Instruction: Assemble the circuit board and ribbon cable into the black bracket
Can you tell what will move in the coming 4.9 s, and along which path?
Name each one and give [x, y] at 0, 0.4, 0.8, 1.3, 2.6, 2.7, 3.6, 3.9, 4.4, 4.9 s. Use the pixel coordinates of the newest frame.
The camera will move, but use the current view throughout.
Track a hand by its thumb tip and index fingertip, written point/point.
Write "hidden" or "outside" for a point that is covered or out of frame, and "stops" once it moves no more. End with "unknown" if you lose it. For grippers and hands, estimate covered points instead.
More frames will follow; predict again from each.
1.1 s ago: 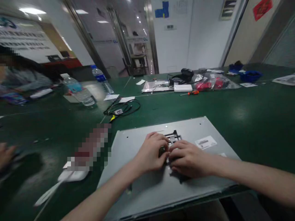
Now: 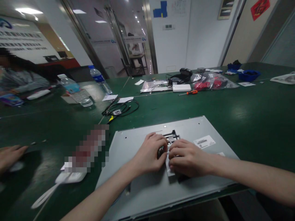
left hand: [165, 155]/[168, 153] [166, 154]/[167, 151] [166, 149]/[166, 149] [166, 153]/[166, 150] [165, 152]/[166, 149] [164, 151]/[166, 148] [166, 149]/[167, 148] [166, 149]/[166, 148] [169, 159]/[167, 148] [170, 165]/[169, 149]
right hand: [170, 166]/[172, 167] [172, 158]/[173, 154] [173, 157]/[172, 153] [172, 161]/[171, 155] [173, 163]/[168, 152] [173, 163]/[168, 151] [173, 163]/[167, 149] [173, 163]/[167, 148] [172, 163]/[166, 147] [173, 168]/[166, 153]

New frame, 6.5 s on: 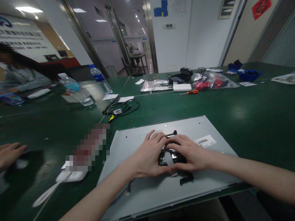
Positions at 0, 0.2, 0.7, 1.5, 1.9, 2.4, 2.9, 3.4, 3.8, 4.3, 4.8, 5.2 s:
left hand: [175, 174]/[174, 146] [175, 176]/[173, 147] [174, 159]/[168, 146] [166, 152]/[167, 152] [166, 160]/[168, 157] [169, 155]/[171, 151] [169, 152]/[167, 151] [166, 144]/[165, 147] [165, 142]/[166, 145] [165, 142]/[165, 145] [167, 150]/[168, 151] [168, 153]/[169, 152]
right hand: [173, 170]/[165, 151] [172, 168]/[165, 151] [172, 155]/[166, 147] [176, 148]/[172, 148] [175, 147]/[172, 148] [174, 150]/[171, 149] [173, 150]/[170, 148] [173, 150]/[171, 149] [173, 155]/[168, 153] [173, 165]/[169, 165] [172, 167]/[170, 166] [173, 169]/[173, 168]

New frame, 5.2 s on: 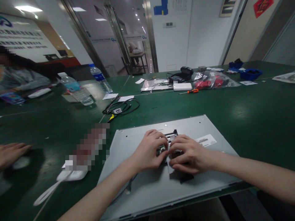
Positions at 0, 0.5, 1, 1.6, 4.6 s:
grey metal display panel: [169, 158] [169, 158] [169, 158] [169, 158] [273, 139]
left hand: [168, 152]/[169, 151] [167, 153]/[168, 149] [167, 151]/[168, 147] [147, 134]/[145, 129] [197, 185]/[186, 164]
right hand: [173, 169]/[173, 168] [174, 172]/[173, 169] [173, 171]/[173, 169] [187, 164]/[182, 162] [228, 138]/[241, 149]

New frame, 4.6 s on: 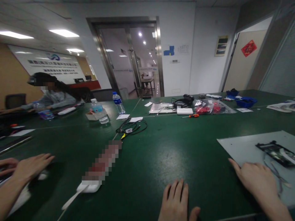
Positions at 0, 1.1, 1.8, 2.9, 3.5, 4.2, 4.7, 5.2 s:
grey metal display panel: [272, 167] [193, 180] [174, 182] stops
black bracket with circuit board: [279, 154] [279, 154] [279, 154] [178, 178] stops
white flat ribbon cable: [287, 156] [287, 156] [287, 156] [176, 185] [175, 190] [173, 186] [173, 185] [176, 183]
left hand: [200, 208]/[189, 185] [158, 208]/[152, 181] [136, 186]/[134, 175] [169, 162]/[172, 157] [171, 166]/[173, 164] [172, 169]/[173, 169] [172, 170]/[172, 171] [173, 166]/[172, 169]
right hand: [230, 163]/[246, 176] [212, 189]/[211, 164] [220, 181]/[220, 165] [180, 177]/[174, 168] [180, 186]/[171, 174] [180, 185]/[170, 171] stops

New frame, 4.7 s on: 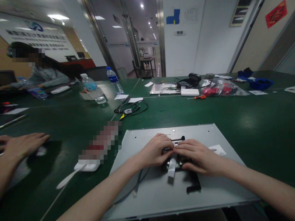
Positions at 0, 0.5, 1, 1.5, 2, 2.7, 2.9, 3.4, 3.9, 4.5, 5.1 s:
white flat ribbon cable: [172, 165] [176, 163] [176, 163] [176, 164] [177, 168] [178, 170] [177, 168] [177, 168] [177, 168] [177, 168] [178, 171]
right hand: [183, 167]/[173, 153] [183, 166]/[173, 152] [183, 166]/[174, 156] [183, 168]/[173, 156] [183, 168]/[176, 161] [187, 182]/[178, 175] [187, 185]/[178, 178] [186, 187]/[178, 179] [186, 186]/[178, 179] [186, 186]/[177, 178] [186, 183]/[176, 175]

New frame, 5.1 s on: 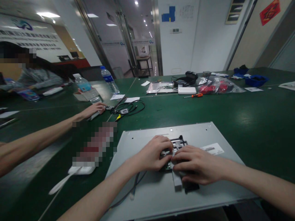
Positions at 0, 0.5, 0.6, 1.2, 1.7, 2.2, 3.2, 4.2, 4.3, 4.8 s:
grey metal display panel: [175, 165] [175, 165] [175, 165] [175, 165] [175, 165] [175, 165] [175, 165] [175, 161] [173, 159] [171, 150]
black bracket with circuit board: [176, 157] [176, 157] [176, 157] [176, 157] [176, 157] [176, 157] [177, 156] [176, 150] [176, 148] [174, 141]
white flat ribbon cable: [176, 171] [175, 168] [175, 168] [174, 166] [174, 166] [174, 166] [175, 168] [174, 159] [173, 156] [171, 149]
left hand: [170, 158]/[173, 155] [170, 161]/[174, 156] [171, 163]/[175, 157] [174, 172]/[174, 159] [174, 174]/[174, 159] [173, 173]/[174, 159] [176, 174]/[175, 157] [174, 164]/[173, 152] [173, 160]/[172, 150] [170, 151]/[172, 143]
right hand: [183, 182]/[174, 174] [183, 183]/[175, 177] [183, 184]/[175, 177] [183, 186]/[177, 179] [183, 186]/[177, 179] [182, 183]/[177, 180] [184, 163]/[182, 153] [199, 148]/[196, 132] [198, 145]/[195, 130] [195, 140]/[193, 127]

